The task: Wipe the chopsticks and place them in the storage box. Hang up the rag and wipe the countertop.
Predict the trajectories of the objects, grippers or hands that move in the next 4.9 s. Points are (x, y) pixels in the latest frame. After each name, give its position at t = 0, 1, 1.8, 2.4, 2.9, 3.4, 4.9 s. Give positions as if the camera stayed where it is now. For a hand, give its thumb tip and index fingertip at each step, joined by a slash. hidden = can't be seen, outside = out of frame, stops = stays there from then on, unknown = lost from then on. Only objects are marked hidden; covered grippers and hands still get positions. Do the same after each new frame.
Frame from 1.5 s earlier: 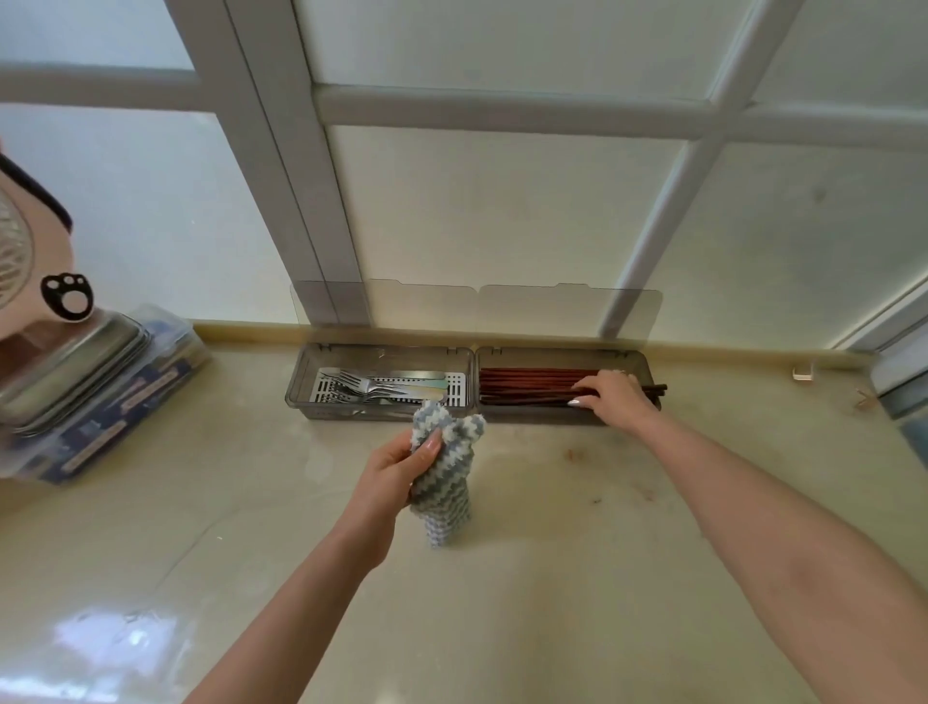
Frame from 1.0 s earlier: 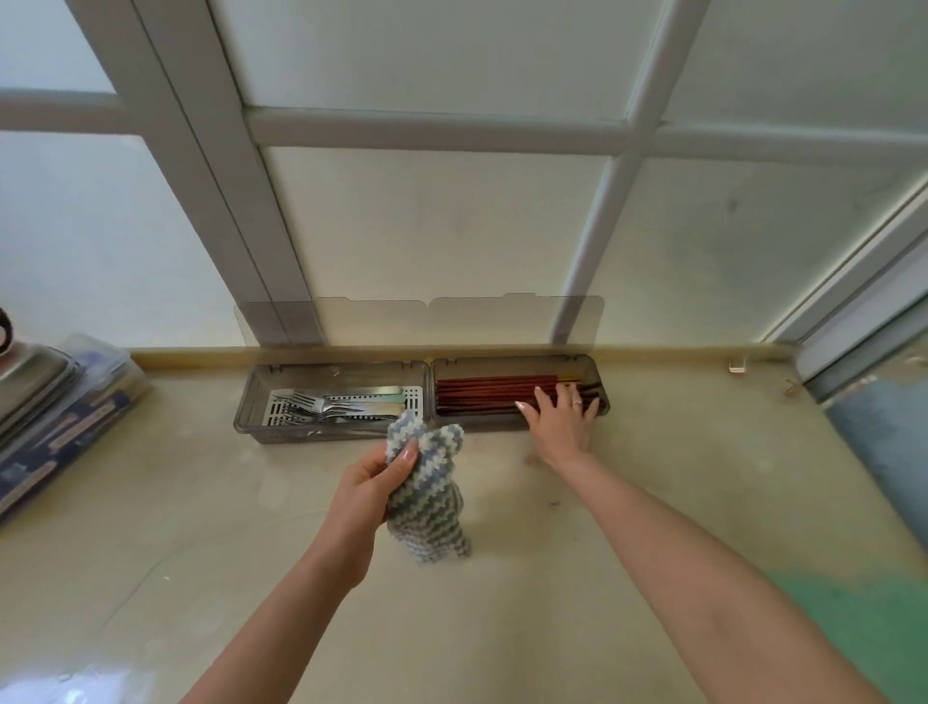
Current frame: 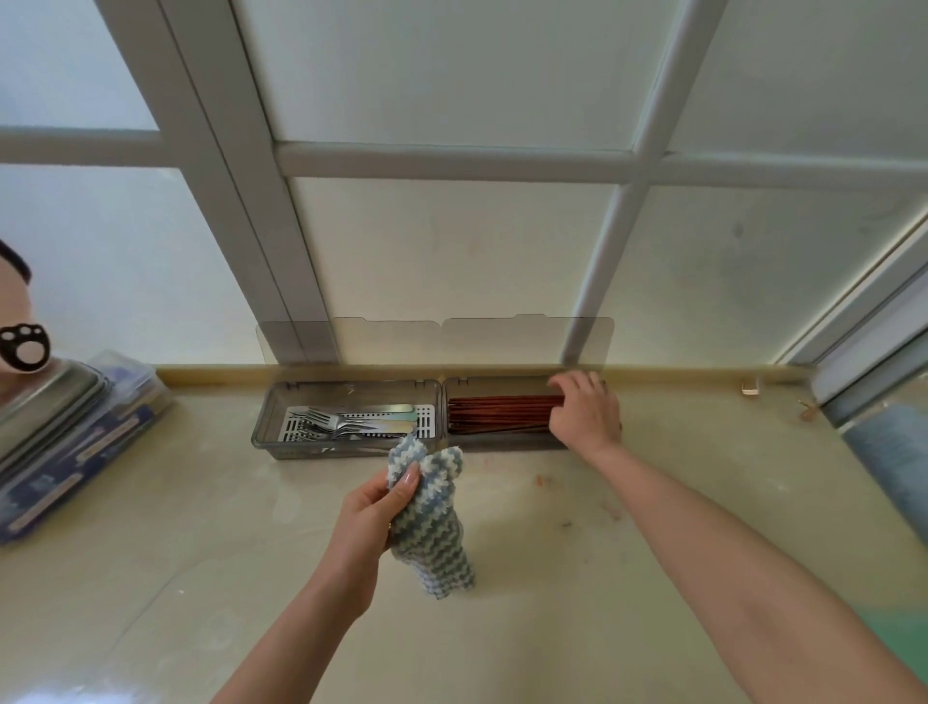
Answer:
grey and white striped rag: (428, 517) (355, 493) (354, 232) (287, 89) outside outside hidden
green cleaning cloth: (899, 636) hidden hidden hidden hidden hidden outside
left hand: (418, 473)/(436, 481) (313, 428)/(343, 424) (246, 165)/(275, 139) outside outside (307, 57)/(324, 60) (792, 652)/(773, 638)
right hand: (562, 410)/(554, 378) (361, 339)/(358, 362) (366, 85)/(355, 70) outside outside outside (814, 589)/(859, 604)

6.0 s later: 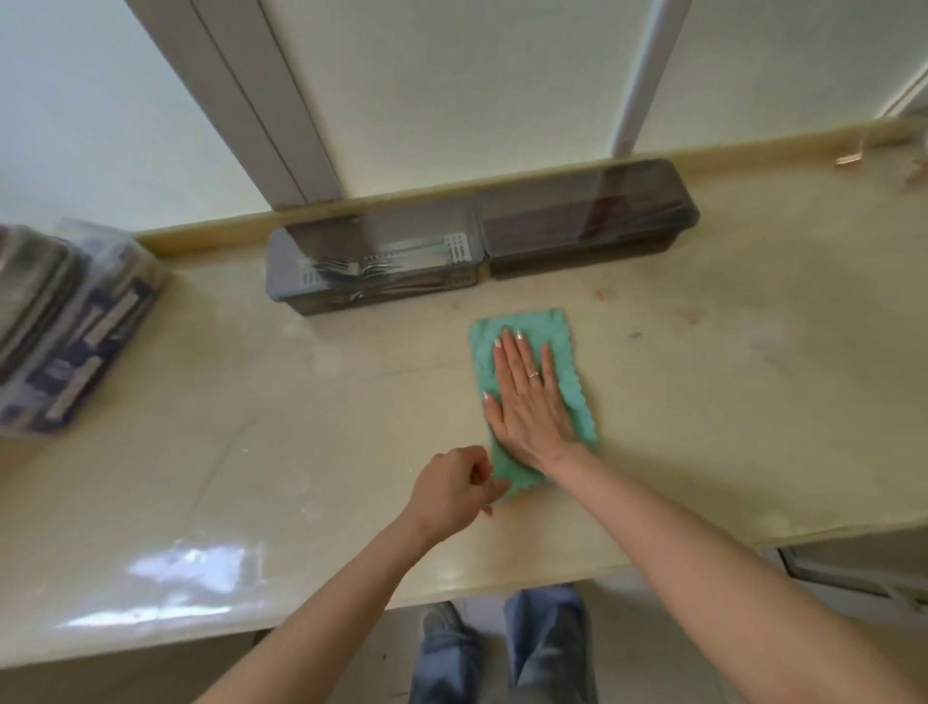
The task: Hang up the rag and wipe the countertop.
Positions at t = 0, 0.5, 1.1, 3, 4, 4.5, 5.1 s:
green cleaning cloth: (532, 395) (276, 429) (165, 515) (284, 539) (449, 513) (450, 510) (521, 489)
left hand: (502, 482)/(484, 489) (292, 486)/(275, 501) (214, 562)/(204, 543) (348, 640)/(317, 652) (471, 491)/(421, 453) (508, 497)/(448, 461) (575, 483)/(513, 439)
right hand: (487, 395)/(502, 347) (238, 453)/(225, 403) (113, 573)/(76, 528) (262, 561)/(238, 537) (455, 526)/(439, 479) (534, 517)/(543, 516) (617, 532)/(622, 521)

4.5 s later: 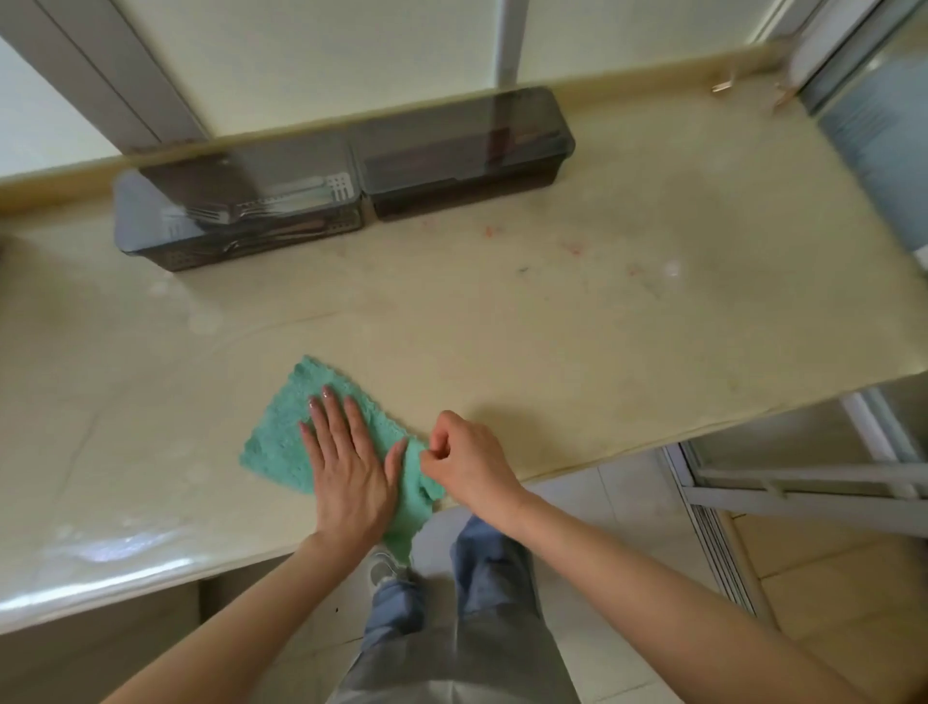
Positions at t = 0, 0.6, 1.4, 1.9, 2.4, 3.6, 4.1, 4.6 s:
green cleaning cloth: (341, 453) (410, 425) (676, 368) (767, 321) (873, 289) (564, 224) (469, 280) (363, 343)
left hand: (399, 434)/(344, 408) (464, 415)/(406, 380) (746, 378)/(701, 332) (715, 316)/(702, 301) (685, 270)/(685, 258) (437, 261)/(438, 253) unknown
right hand: (424, 450)/(431, 448) (504, 455)/(503, 444) (779, 420)/(771, 401) (750, 321)/(776, 313) (856, 257)/(883, 263) (527, 237)/(527, 214) unknown

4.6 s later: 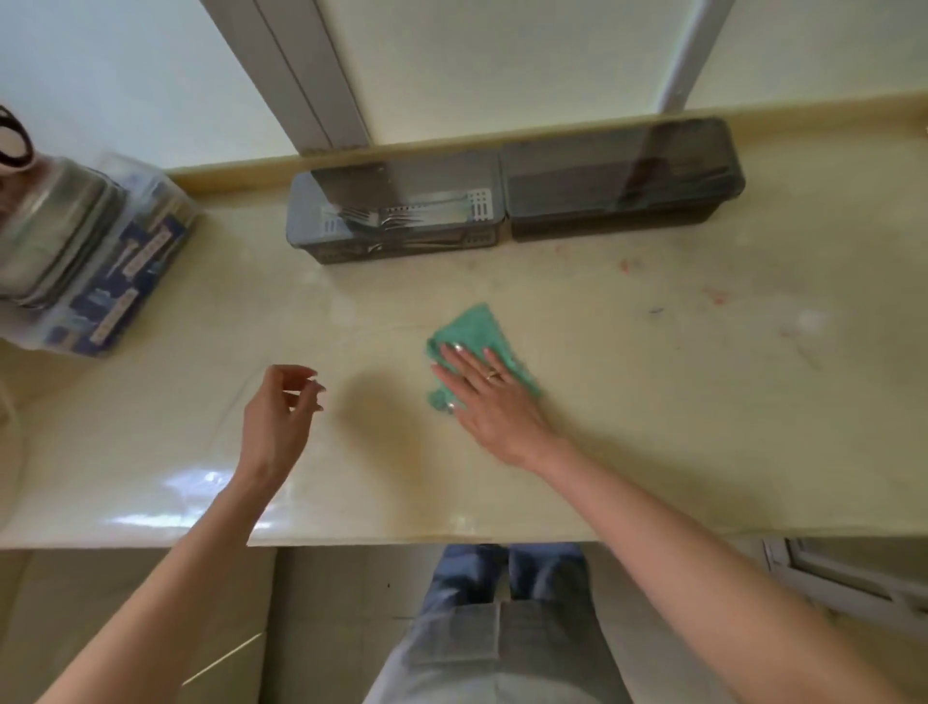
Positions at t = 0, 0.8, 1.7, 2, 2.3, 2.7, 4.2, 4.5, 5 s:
green cleaning cloth: (478, 360) (532, 459) (795, 490) (915, 456) outside outside outside outside outside
left hand: (311, 383)/(311, 375) (454, 438)/(463, 436) (790, 427)/(772, 427) outside outside outside outside (846, 456)/(849, 423) (665, 463)/(659, 445)
right hand: (448, 406)/(439, 369) (502, 511)/(491, 459) (833, 450)/(859, 397) outside/(894, 465) outside outside outside outside outside

